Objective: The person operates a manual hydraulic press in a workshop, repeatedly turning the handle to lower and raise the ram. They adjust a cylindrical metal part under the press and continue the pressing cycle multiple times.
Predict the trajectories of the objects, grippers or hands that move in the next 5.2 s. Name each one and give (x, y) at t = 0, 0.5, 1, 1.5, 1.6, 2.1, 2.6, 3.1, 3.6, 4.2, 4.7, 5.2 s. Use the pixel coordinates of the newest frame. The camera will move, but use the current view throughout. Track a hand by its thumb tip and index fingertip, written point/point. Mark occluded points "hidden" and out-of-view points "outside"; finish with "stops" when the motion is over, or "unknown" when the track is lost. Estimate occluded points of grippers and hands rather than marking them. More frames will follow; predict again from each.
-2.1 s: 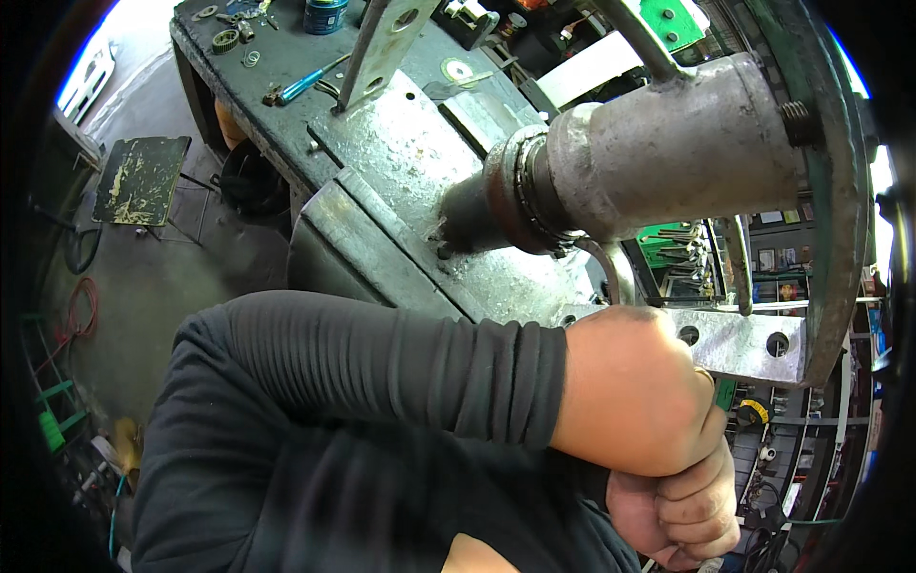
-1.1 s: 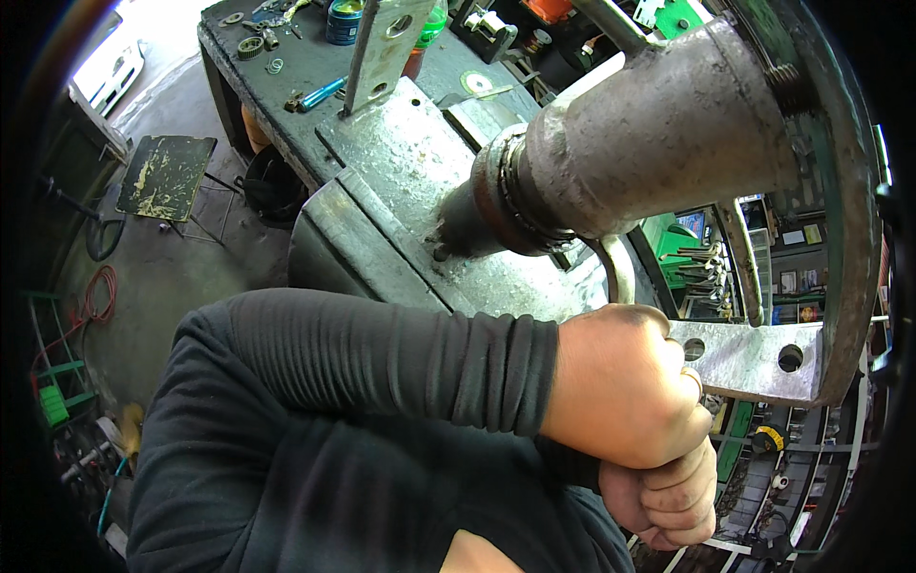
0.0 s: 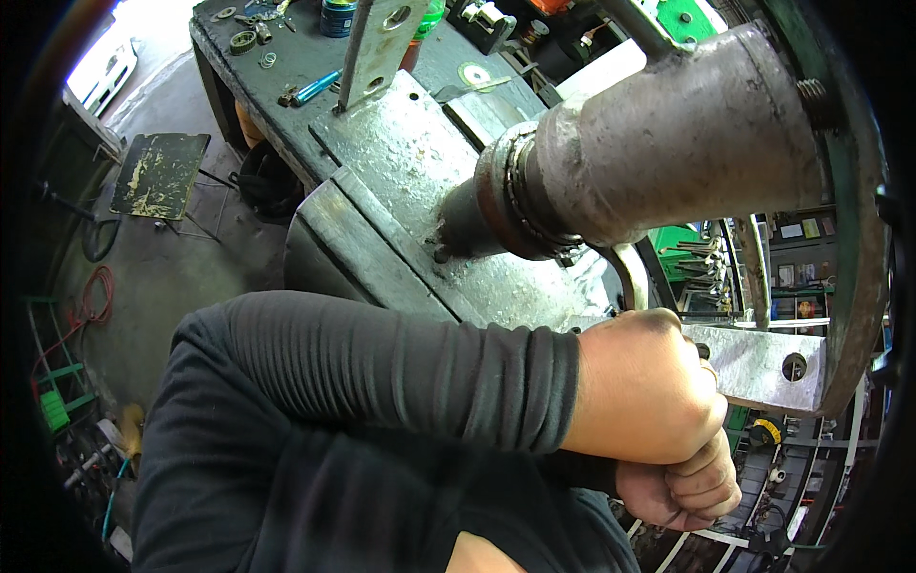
long steel offset wrench: (658, 375) (670, 381) (659, 371) (669, 370) (672, 369) (675, 368) (686, 369) (686, 371) (685, 370) (686, 373) stops
left hand: (673, 421)/(670, 405) (678, 434)/(665, 421) (647, 413)/(646, 398) (657, 415)/(650, 398) (655, 414)/(648, 398) (658, 414)/(653, 398) (674, 422)/(658, 409) (665, 411)/(660, 396) (662, 407)/(662, 389) (666, 408)/(666, 390) (665, 412)/(665, 395) (674, 426)/(667, 405)
right hand: (700, 525)/(684, 510) (708, 531)/(691, 520) (692, 523)/(676, 513) (697, 509)/(685, 503) (699, 516)/(684, 502) (703, 509)/(688, 498) (719, 506)/(705, 495) (723, 512)/(706, 497) (728, 511)/(711, 503) (728, 514)/(708, 504) (730, 514)/(710, 506) (734, 515)/(718, 507)

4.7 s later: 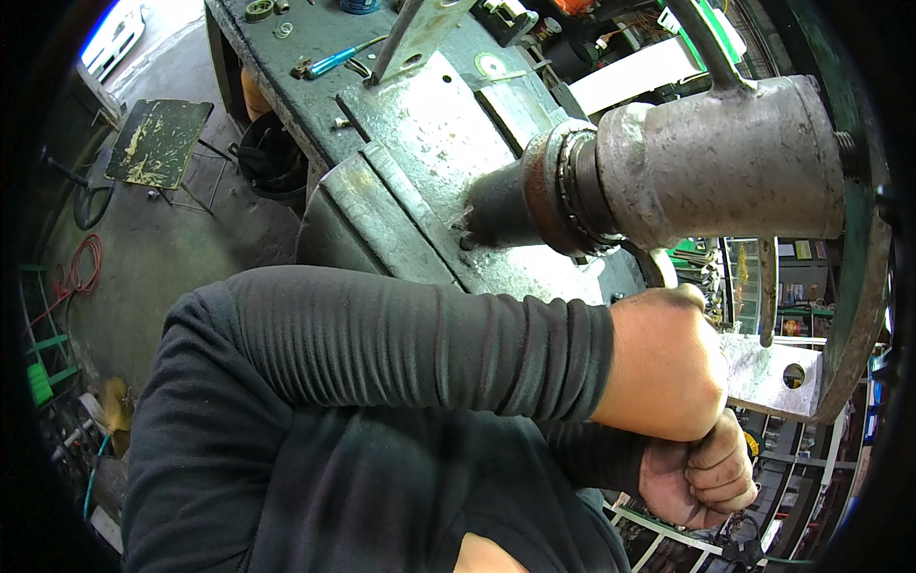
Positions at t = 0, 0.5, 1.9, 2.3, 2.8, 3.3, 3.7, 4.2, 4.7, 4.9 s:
long steel offset wrench: (688, 378) (692, 380) (675, 391) (698, 388) (679, 391) (687, 376) (692, 382) (624, 453) (528, 549) (511, 562)
left hand: (667, 411)/(668, 394) (676, 425)/(670, 404) (660, 408)/(656, 399) (679, 400)/(678, 389) (667, 406)/(662, 395) (669, 397)/(671, 384) (670, 398)/(671, 387) (608, 449)/(612, 440) (499, 517)/(521, 514) (483, 522)/(508, 526)
right hand: (724, 511)/(704, 504) (727, 513)/(711, 505) (702, 528)/(682, 518) (733, 534)/(718, 521) (711, 523)/(692, 512) (737, 500)/(712, 495) (747, 514)/(721, 511) outside/(611, 571) outside outside

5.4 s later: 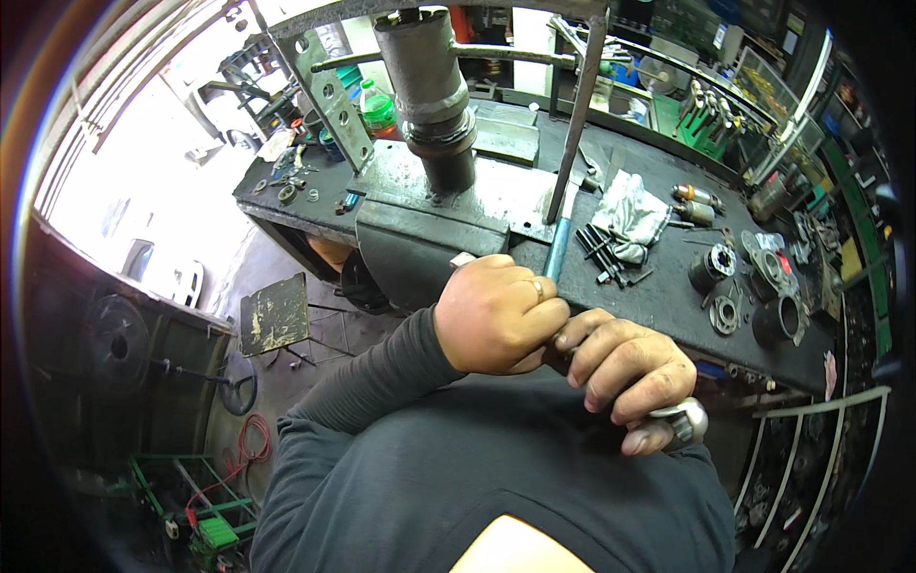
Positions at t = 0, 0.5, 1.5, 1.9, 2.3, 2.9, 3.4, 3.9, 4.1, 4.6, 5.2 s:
long steel offset wrench: (564, 341) (554, 336) (432, 265) outside outside outside outside outside outside outside outside
threaded press screw with eye head: (409, 14) (409, 14) (409, 14) (409, 14) (409, 14) (409, 14) (409, 14) outside outside outside outside
left hand: (539, 341)/(542, 321) (535, 330)/(512, 331) (393, 304)/(379, 300) (420, 289)/(402, 257) (464, 307)/(448, 282) (462, 310)/(437, 279) (458, 304)/(429, 274) (463, 290)/(438, 261) (463, 289)/(444, 263) (465, 293)/(445, 269) (467, 313)/(444, 286)
right hand: (621, 458)/(613, 418) (641, 390)/(610, 356) (496, 312)/(485, 267) (757, 52)/(737, 2) outside outside outside outside outside outside outside

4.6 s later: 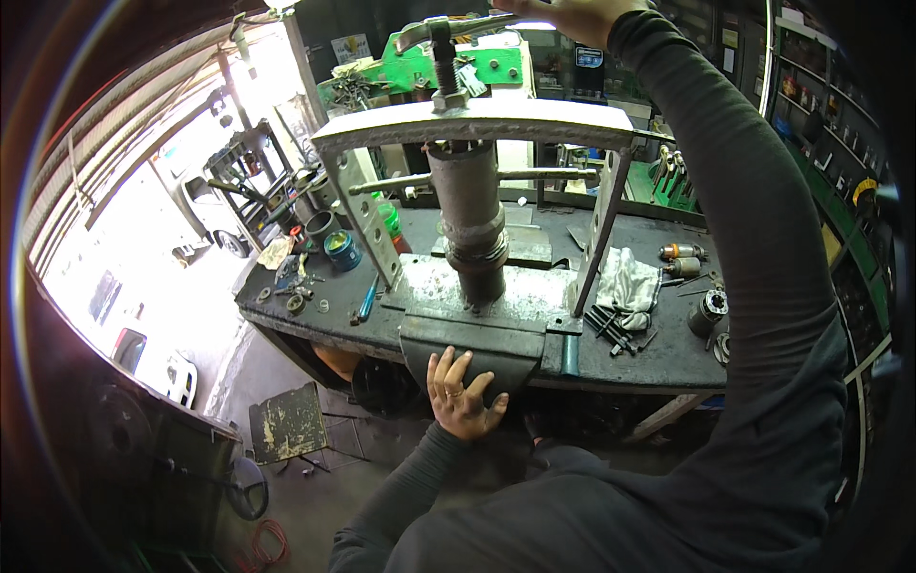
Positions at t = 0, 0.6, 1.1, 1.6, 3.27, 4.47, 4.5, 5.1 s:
long steel offset wrench: (490, 21) (464, 27) (444, 32) (423, 31) (204, 101) hidden hidden hidden
threaded press screw with eye head: (445, 70) (443, 79) (445, 82) (439, 91) hidden hidden hidden hidden
cylindrical metal housing with side rods: (468, 196) (465, 206) (471, 209) (472, 223) (455, 192) (462, 202) stops
left hand: (506, 390)/(488, 372) (511, 407)/(487, 386) (515, 410)/(497, 384) (518, 406)/(494, 385) (516, 258)/(431, 218) (519, 255)/(462, 228) (519, 257)/(465, 229) (483, 277)/(474, 216)
right hand: (505, 2)/outside (473, 11)/(486, 9) (441, 2)/(444, 4) (396, 16)/(384, 7) (216, 108)/(212, 100) (195, 117)/(210, 118) (197, 116)/(212, 117) (214, 95)/(244, 108)

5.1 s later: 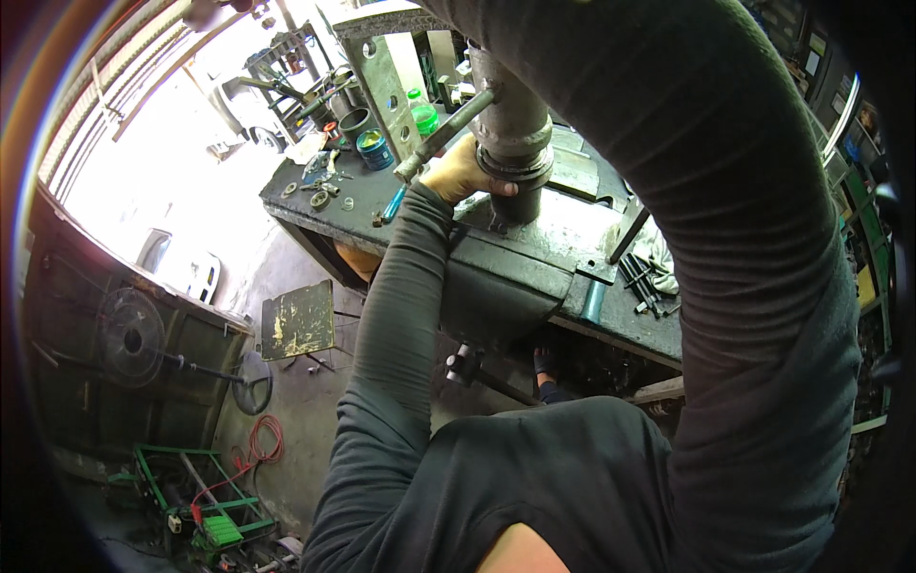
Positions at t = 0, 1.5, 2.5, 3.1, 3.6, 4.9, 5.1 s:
cylindrical metal housing with side rods: (511, 115) (484, 61) (536, 98) (542, 109) (521, 114) (499, 121) (504, 123)
left hand: (516, 198)/(517, 130) (514, 189)/(502, 148) (550, 194)/(494, 127) (553, 194)/(501, 138) (542, 197)/(482, 135) (531, 202)/(471, 140) (537, 207)/(477, 143)
right hand: outside (294, 91)/(304, 77) (312, 39)/(289, 11) outside (479, 11)/outside outside outside

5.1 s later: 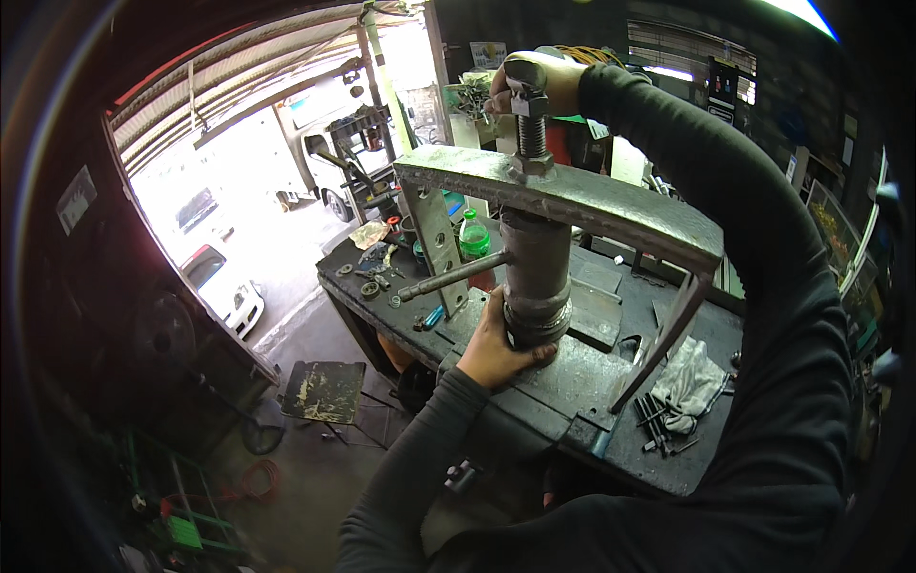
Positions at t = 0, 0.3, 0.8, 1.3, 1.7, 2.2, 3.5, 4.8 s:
long steel offset wrench: (518, 76) (515, 66) (533, 78) (581, 85) (634, 109) (629, 79) hidden (727, 106)
threaded press screw with eye head: (531, 130) (528, 122) (480, 114) (503, 116) (528, 124) (578, 103) (719, 137) (673, 172)
cylindrical metal housing with side rods: (537, 268) (536, 264) (498, 254) (505, 249) (534, 239) (566, 236) (594, 265) (606, 302)
left hand: (553, 350)/(511, 283) (551, 350)/(506, 280) (529, 344)/(487, 277) (532, 332)/(491, 269) (549, 328)/(504, 262) (570, 330)/(523, 264) (563, 375)/(549, 294) (591, 246)/(617, 237)
right hand: (489, 109)/(497, 95) (498, 101)/(501, 91) (596, 116)/(592, 95) (624, 122)/(629, 108) (615, 147)/(603, 110) (632, 124)/(697, 110) (787, 200)/(816, 213) (744, 123)/(752, 112)

